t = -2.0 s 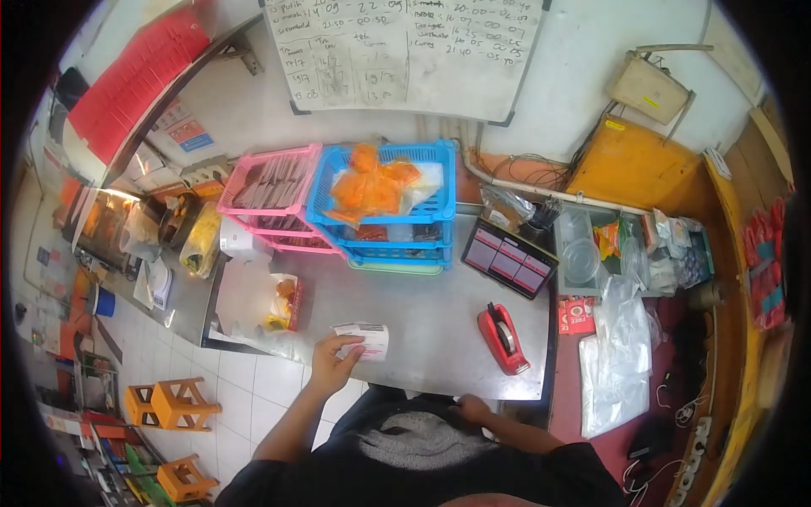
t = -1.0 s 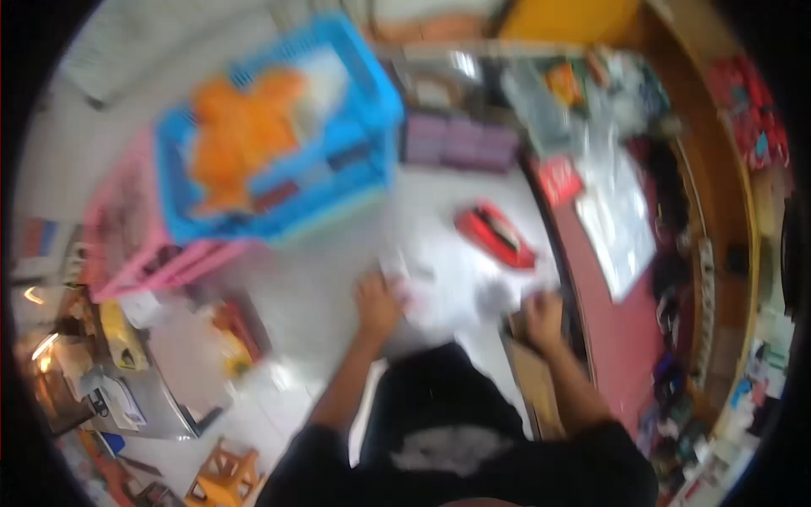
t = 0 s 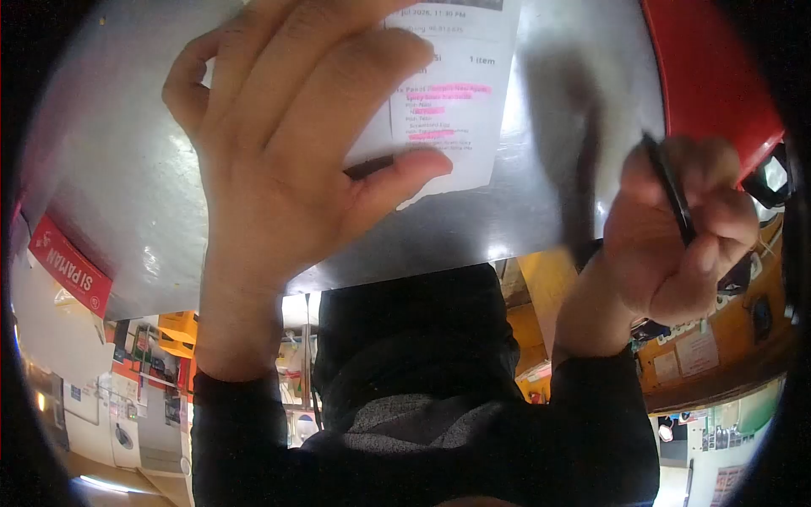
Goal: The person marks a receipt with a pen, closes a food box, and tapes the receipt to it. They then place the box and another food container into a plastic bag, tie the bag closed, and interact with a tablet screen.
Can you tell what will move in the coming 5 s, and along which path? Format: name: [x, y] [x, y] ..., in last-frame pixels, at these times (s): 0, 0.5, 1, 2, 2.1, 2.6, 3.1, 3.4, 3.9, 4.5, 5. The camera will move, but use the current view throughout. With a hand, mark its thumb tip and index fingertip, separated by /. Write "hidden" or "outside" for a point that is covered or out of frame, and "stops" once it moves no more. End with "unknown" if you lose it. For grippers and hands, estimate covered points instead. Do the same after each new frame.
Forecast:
Spicy Chicken Si Paman paper receipt: [450, 82] [446, 87] [449, 87] [452, 99] [452, 99] [452, 99] [452, 99] [452, 99] [501, 107] [592, 166] [538, 125]
Ayam Bang Dava paper receipt: [367, 114] [350, 88] [352, 90] [334, 67] [339, 69] [345, 68] [347, 69] [344, 71] [401, 59] [513, 108] [469, 81]
black pen: [672, 193] [563, 187] [530, 208] [516, 76] [510, 81] [448, 141] [388, 154] [403, 221] [492, 214] [729, 293] [649, 305]
left hand: [427, 147]/[390, 38] [446, 179]/outside [443, 183]/outside [377, 134]/[258, 7] [376, 137]/[264, 15] [368, 162]/[286, 48] [371, 166]/[319, 55] [374, 172]/[334, 58] [396, 146]/[420, 55] [529, 220]/[552, 99] [472, 182]/[515, 106]
right hand: [706, 268]/[718, 228] [486, 130]/[516, 130] [489, 149]/[522, 173] [458, 36]/[457, 33] [469, 24]/[458, 36] [423, 65]/[439, 76] [433, 121]/[452, 132] [422, 184]/[439, 186] [544, 128]/[580, 122] [645, 175]/[674, 171] [569, 236]/[591, 244]

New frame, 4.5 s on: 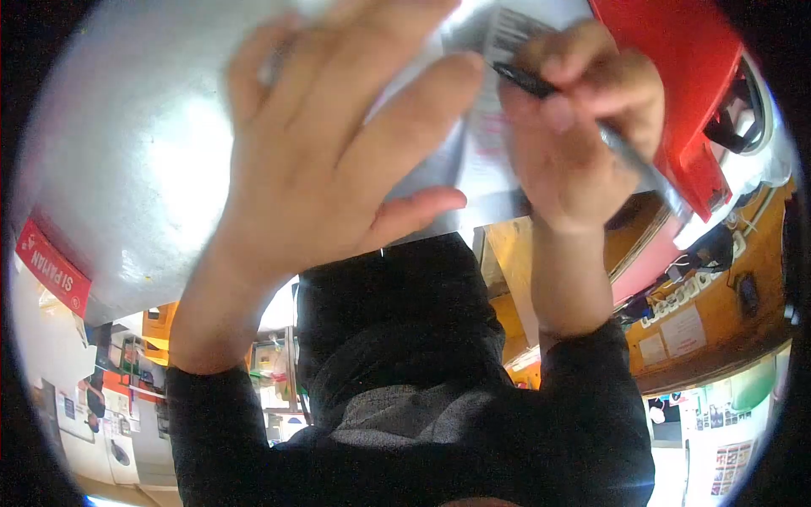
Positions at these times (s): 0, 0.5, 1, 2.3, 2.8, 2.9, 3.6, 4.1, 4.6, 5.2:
Spicy Chicken Si Paman paper receipt: [497, 108] [458, 88] [454, 92] [557, 58] stops
Ayam Bang Dava paper receipt: [418, 70] [391, 57] [384, 58] [536, 15] stops
black pen: [602, 131] [562, 228] [533, 243] hidden hidden hidden hidden hidden hidden hidden
white Si Paman food box: [53, 266] [53, 266] [53, 266] [53, 266] [53, 268] [58, 289] [117, 332] [111, 307] [122, 303] [128, 289]
left hand: [450, 176]/[444, 51] [403, 152]/[432, 73] [395, 147]/[428, 65] [321, 191]/[62, 166] [86, 291]/[85, 277] [90, 313]/[85, 299] [45, 299]/[31, 259] unknown
right hand: [557, 108]/[586, 98] [495, 189]/[518, 193] [476, 200]/[496, 214] [684, 222]/[754, 176] [415, 475]/outside [295, 497]/outside [34, 318]/[33, 309] unknown

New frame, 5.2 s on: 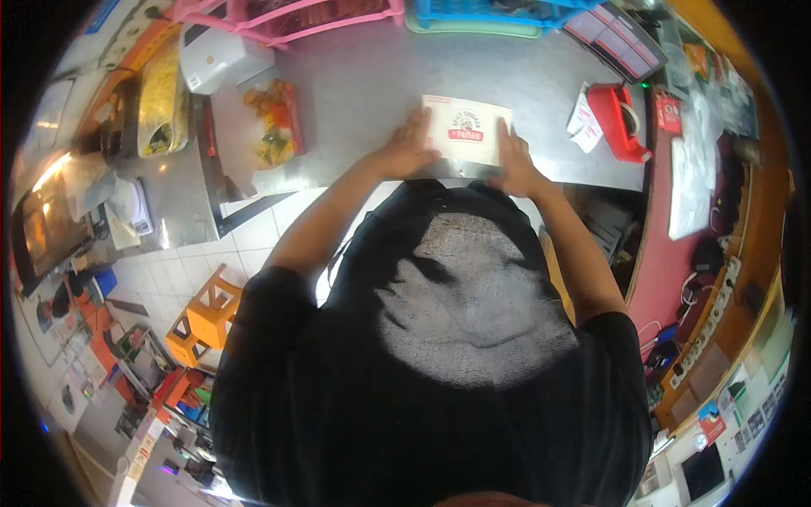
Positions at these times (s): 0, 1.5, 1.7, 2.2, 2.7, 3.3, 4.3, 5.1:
Spicy Chicken Si Paman paper receipt: [588, 129] [588, 129] [588, 129] [588, 129] [588, 129] [592, 134] [749, 233] [769, 236]
white Si Paman food box: [465, 131] [552, 127] [561, 129] [570, 132] [568, 136] [545, 128] stops
left hand: [435, 148]/[428, 110] [535, 148]/[536, 110] [546, 149]/[542, 110] [553, 156]/[543, 112] [531, 154]/[534, 107] [588, 127]/[580, 102] [737, 239]/[758, 216] [759, 273]/[772, 195]
right hand: [489, 174]/[500, 121] [629, 137]/[633, 140] [644, 156]/[646, 159] [614, 153]/[610, 155] [571, 158]/[581, 146] [626, 150]/[642, 130] [648, 147]/[647, 151] [646, 174]/[646, 176]

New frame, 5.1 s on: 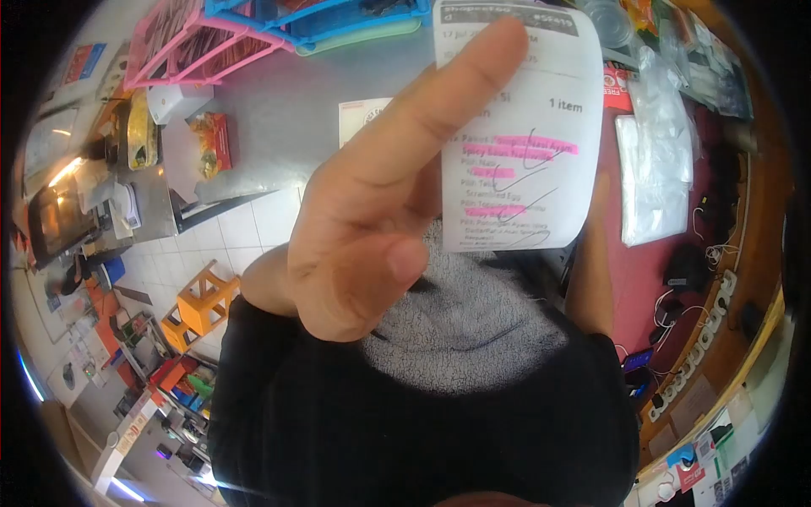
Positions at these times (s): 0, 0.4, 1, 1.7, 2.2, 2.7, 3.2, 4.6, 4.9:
Spicy Chicken Si Paman paper receipt: [520, 127] [428, 128] [379, 123] [385, 124] [386, 106] [379, 62] [380, 51] stops
white Si Paman food box: [365, 124] [365, 124] [365, 124] [381, 125] [369, 104] [365, 53] [382, 53] stops
red Ayam Bang Dava food box: [210, 143] [210, 143] [210, 143] [210, 143] [206, 146] [230, 154] [312, 146] [331, 136] [337, 138]
left hand: [416, 272]/[532, 8] [340, 145]/[399, 64] [376, 145]/[378, 112] [370, 151]/[366, 106] [223, 173]/[234, 172] [230, 189]/[233, 186] [273, 130]/[268, 120] [298, 138]/[301, 124] [314, 164]/[313, 132]
right hand: [576, 163]/[578, 166] [576, 146]/[576, 150] [522, 128]/[525, 127] [407, 122]/[425, 102] [381, 130]/[367, 74] [349, 105]/[352, 63] [351, 103]/[357, 95] [368, 153]/[371, 120] [361, 176]/[370, 127]

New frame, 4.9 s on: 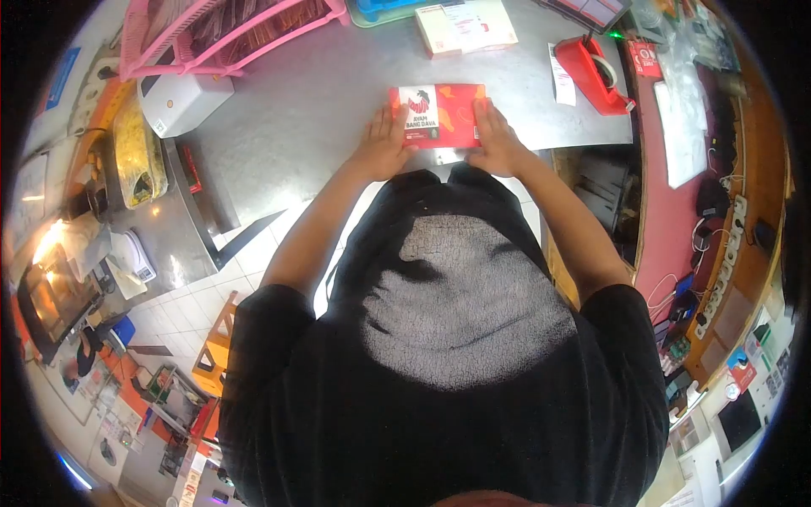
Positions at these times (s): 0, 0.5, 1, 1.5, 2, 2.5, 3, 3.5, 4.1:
Ayam Bang Dava paper receipt: [561, 76] [561, 76] [561, 76] [561, 76] [561, 76] [561, 76] [561, 76] [563, 75] [749, 155]
red Ayam Bang Dava food box: [438, 115] [442, 110] [446, 113] [533, 95] [547, 97] [535, 103] [509, 110] [499, 109] [499, 109]
left hand: [413, 147]/[402, 111] [422, 139]/[436, 102] [445, 142]/[459, 102] [536, 124]/[528, 85] [553, 132]/[540, 88] [538, 119]/[513, 84] [503, 119]/[508, 92] [563, 79]/[543, 52] [746, 195]/[766, 130]
right hand: [472, 155]/[477, 102] [468, 142]/[453, 89] [471, 131]/[479, 73] [613, 91]/[618, 96] [625, 116]/[623, 117] [551, 114]/[559, 113] [620, 116]/[632, 106] [611, 105]/[619, 85] [614, 87]/[613, 88]

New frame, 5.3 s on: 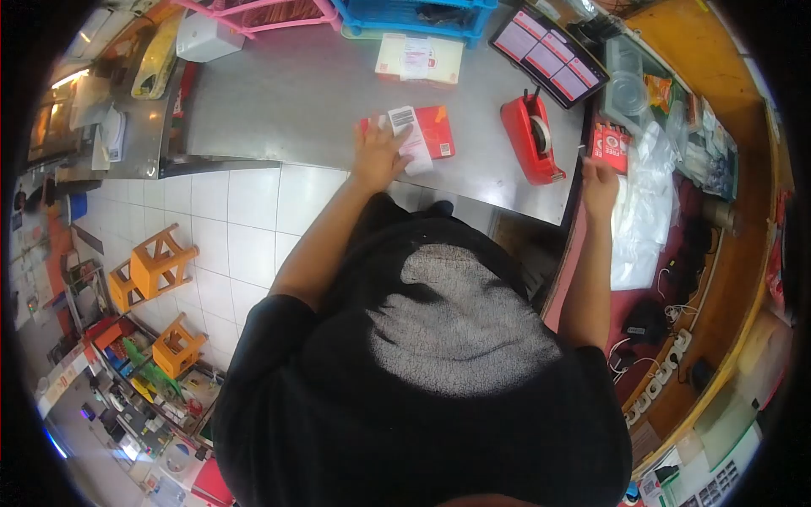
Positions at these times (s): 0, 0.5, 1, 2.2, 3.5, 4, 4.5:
Ayam Bang Dava paper receipt: [409, 139] [405, 141] [411, 137] [381, 93] [410, 90] stops
red Ayam Bang Dava food box: [408, 136] [408, 136] [400, 137] [387, 90] [411, 91] stops
crumpled clear plastic bag: [651, 158] [651, 158] [651, 158] [651, 158] [659, 154] [638, 110] [668, 131]
left hand: [409, 158]/[407, 127] [406, 158]/[397, 116] [375, 178]/[372, 134] [355, 119]/[359, 63] [505, 146]/[514, 112] [481, 168]/[488, 136] [443, 186]/[446, 156]
right hand: [585, 160]/[583, 168] [397, 140]/[408, 132] [433, 151]/[430, 100] [553, 162]/[575, 146] [668, 174]/[667, 171] [639, 109]/[636, 108] [674, 198]/[681, 195]

